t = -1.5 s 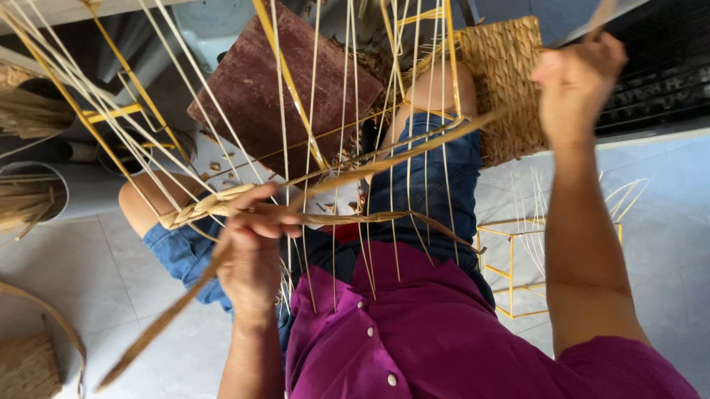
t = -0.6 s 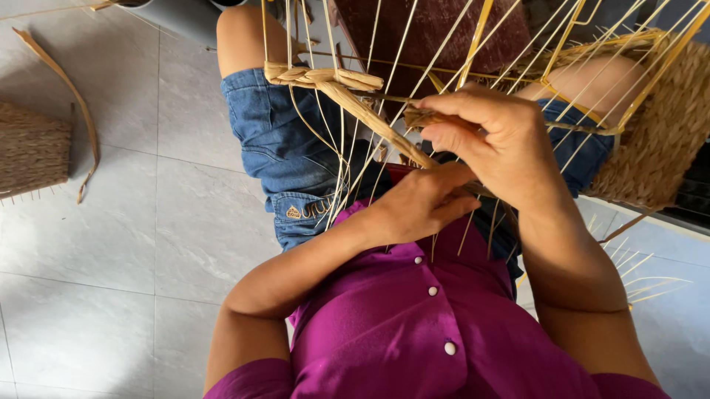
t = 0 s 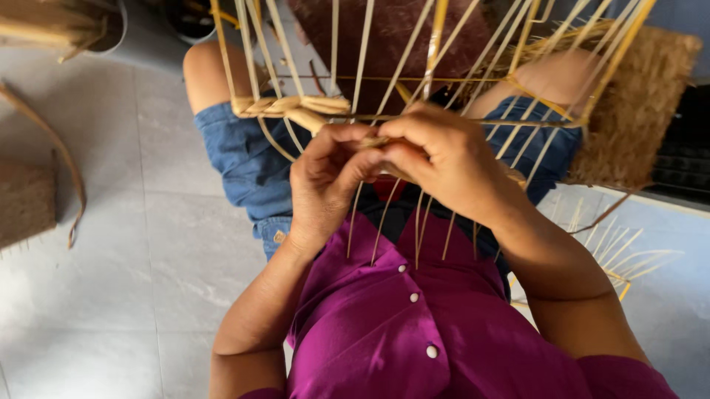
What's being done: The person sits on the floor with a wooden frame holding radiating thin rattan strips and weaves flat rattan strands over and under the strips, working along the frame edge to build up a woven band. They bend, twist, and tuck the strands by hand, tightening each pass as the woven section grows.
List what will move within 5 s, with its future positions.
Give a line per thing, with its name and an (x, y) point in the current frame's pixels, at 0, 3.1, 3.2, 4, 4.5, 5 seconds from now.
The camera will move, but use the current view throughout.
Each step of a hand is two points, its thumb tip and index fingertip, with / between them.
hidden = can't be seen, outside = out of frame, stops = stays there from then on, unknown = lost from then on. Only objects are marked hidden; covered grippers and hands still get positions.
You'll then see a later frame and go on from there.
long flat golden weaving strand: (488, 166) (496, 217) (502, 220) (494, 235) (492, 237) (512, 233)
metal scissors: hidden hidden hidden (521, 210) (520, 216) (657, 133)
left hand: (374, 153)/(369, 130) (466, 165)/(473, 157) (473, 167)/(481, 163) (477, 193)/(476, 181) (483, 199)/(479, 193) (488, 206)/(484, 181)

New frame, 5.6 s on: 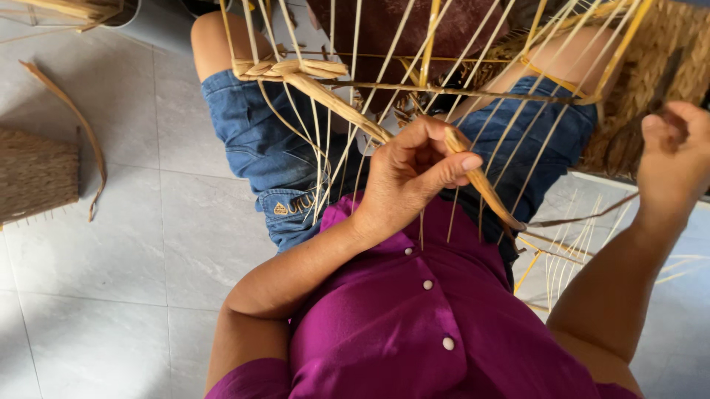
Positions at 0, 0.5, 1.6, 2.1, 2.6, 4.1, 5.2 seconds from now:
long flat golden weaving strand: (488, 194) (450, 193) (455, 92) (465, 101) (379, 76) (401, 118) (377, 97)
flat tan weaving strand: (349, 113) (349, 113) (349, 113) (349, 113) (359, 104) (375, 75) (359, 75)
left hand: (469, 164)/(458, 148) (406, 150)/(407, 137) (304, 79)/(294, 72) (307, 71)/(298, 57) (312, 57)/(310, 50) (330, 60)/(330, 62) (316, 32)/(311, 16)
right hand: (635, 122)/(661, 109) (424, 153)/(425, 137) (330, 70)/(330, 50) (321, 74)/(330, 64) (376, 114)/(378, 107) (398, 23)/(386, 21) (389, 91)/(392, 86)

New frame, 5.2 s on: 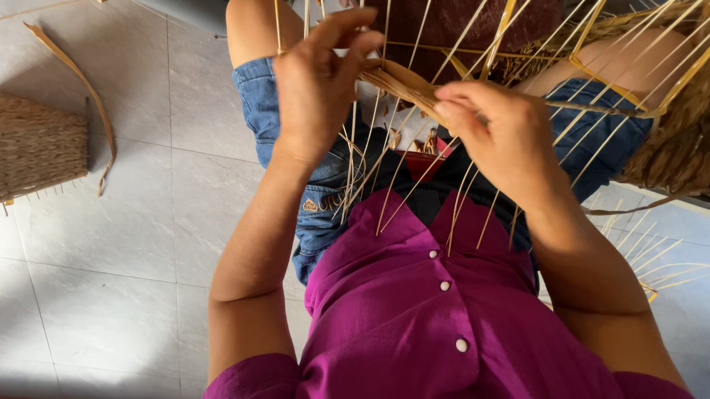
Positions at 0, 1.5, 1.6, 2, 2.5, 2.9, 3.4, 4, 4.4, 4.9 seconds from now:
long flat golden weaving strand: (427, 102) (513, 32) (514, 22) (510, 18) (433, 16) (471, 65) (449, 82) (490, 101) (442, 86) (450, 96)
flat tan weaving strand: (410, 78) (475, 88) (475, 84) (434, 99) (448, 98) (476, 119) (471, 126) (471, 126) (477, 107) (457, 22)
left hand: (371, 29)/(366, 10) (400, 67)/(393, 64) (397, 64)/(391, 62) (393, 64)/(392, 59) (393, 49)/(389, 52) (407, 59)/(414, 56) (422, 49)/(414, 42) (396, 50)/(381, 5) (414, 50)/(416, 34) (421, 51)/(411, 54)
right hand: (442, 97)/(444, 91) (443, 87)/(437, 83) (436, 82)/(429, 75) (427, 43)/(424, 27) (559, 17)/(536, 26) (466, 37)/(473, 21) (462, 84)/(489, 92) (534, 124)/(545, 115) (502, 123)/(503, 108) (476, 60)/(462, 46)

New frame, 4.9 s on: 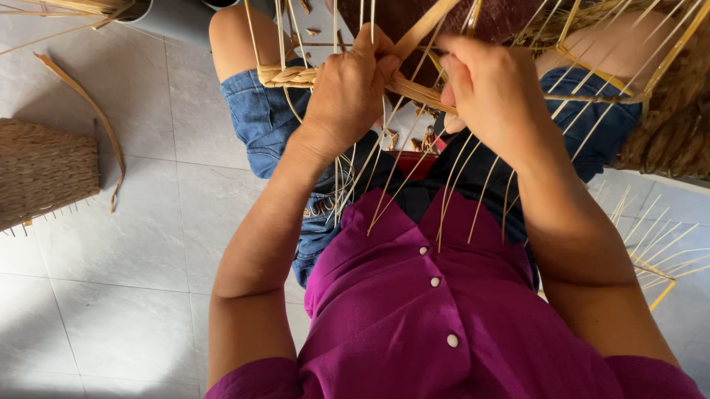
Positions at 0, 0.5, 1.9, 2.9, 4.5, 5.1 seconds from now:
long flat golden weaving strand: (427, 96) (438, 102) (442, 115) (510, 21) (479, 93) (521, 135)
flat tan weaving strand: (427, 24) hidden (507, 83) (466, 130) (479, 132) (523, 84)
left hand: (396, 55)/(386, 58) (395, 52)/(393, 51) (410, 52)/(407, 35) (426, 72)/(424, 63) unknown
right hand: (447, 60)/(433, 48) (447, 16)/(430, 23) (455, 131)/(469, 122) (475, 12)/(475, 16) (505, 106)/(526, 104) (574, 99)/(575, 79)

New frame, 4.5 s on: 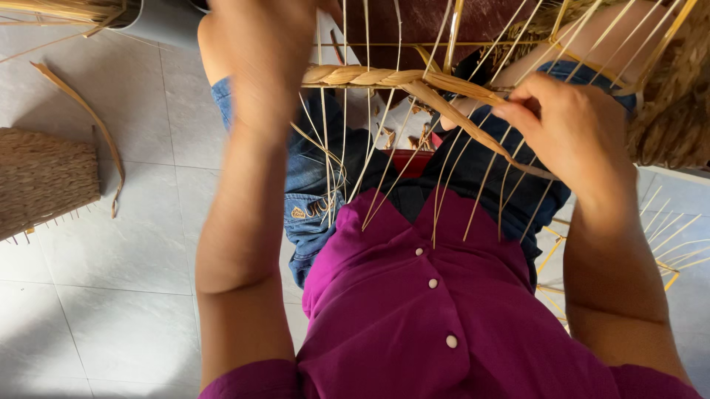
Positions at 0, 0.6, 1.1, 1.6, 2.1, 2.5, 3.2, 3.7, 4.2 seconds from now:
yellow basket frame with thin rattan strips: (450, 47) (452, 39) (450, 25) (451, 33) (451, 45) (449, 46) (451, 15) stops
long flat golden weaving strand: (472, 91) (513, 133) (577, 162) (488, 107) (501, 128) (507, 137) (595, 129) (543, 12) (542, 98)
flat tan weaving strand: (472, 131) (512, 83) outside (472, 43) (562, 67) (582, 102) (626, 114) (595, 117) (473, 117)
right hand: (497, 104)/(517, 101) (563, 96)/(563, 76) (461, 20)/outside (491, 19)/outside (557, 58)/(536, 55) (554, 106)/(547, 89) (487, 101)/(489, 88) (471, 46)/(476, 55) (547, 5)/(547, 11)

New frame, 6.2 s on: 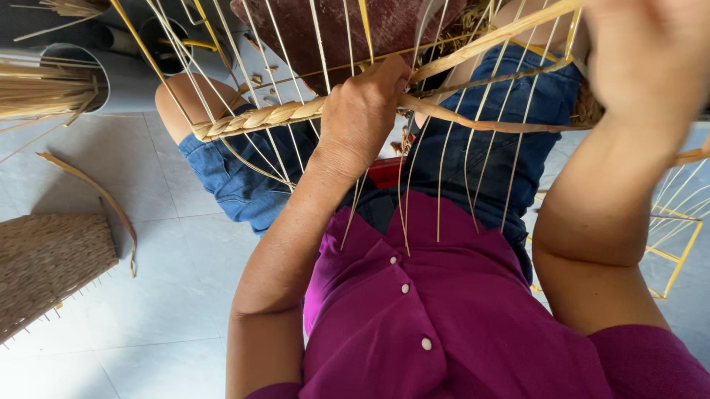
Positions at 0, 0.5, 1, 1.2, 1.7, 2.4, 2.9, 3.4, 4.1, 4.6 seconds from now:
long flat golden weaving strand: (499, 35) (511, 32) (514, 52) (474, 77) (464, 91) (476, 96) (454, 108) (457, 112) (461, 115) (475, 115)
flat tan weaving strand: (483, 124) (487, 136) (494, 137) (490, 134) (470, 128) (464, 55) (413, 35) (432, 72) (460, 88) (516, 91)
left hand: (404, 78)/(399, 77) (415, 86)/(413, 76) (409, 82)/(413, 79) (399, 72)/(410, 71) (401, 66)/(395, 52) (418, 80)/(409, 73) (403, 75)/(396, 73) (416, 76)/(421, 63) (396, 63)/(388, 48) (420, 72)/(417, 58)

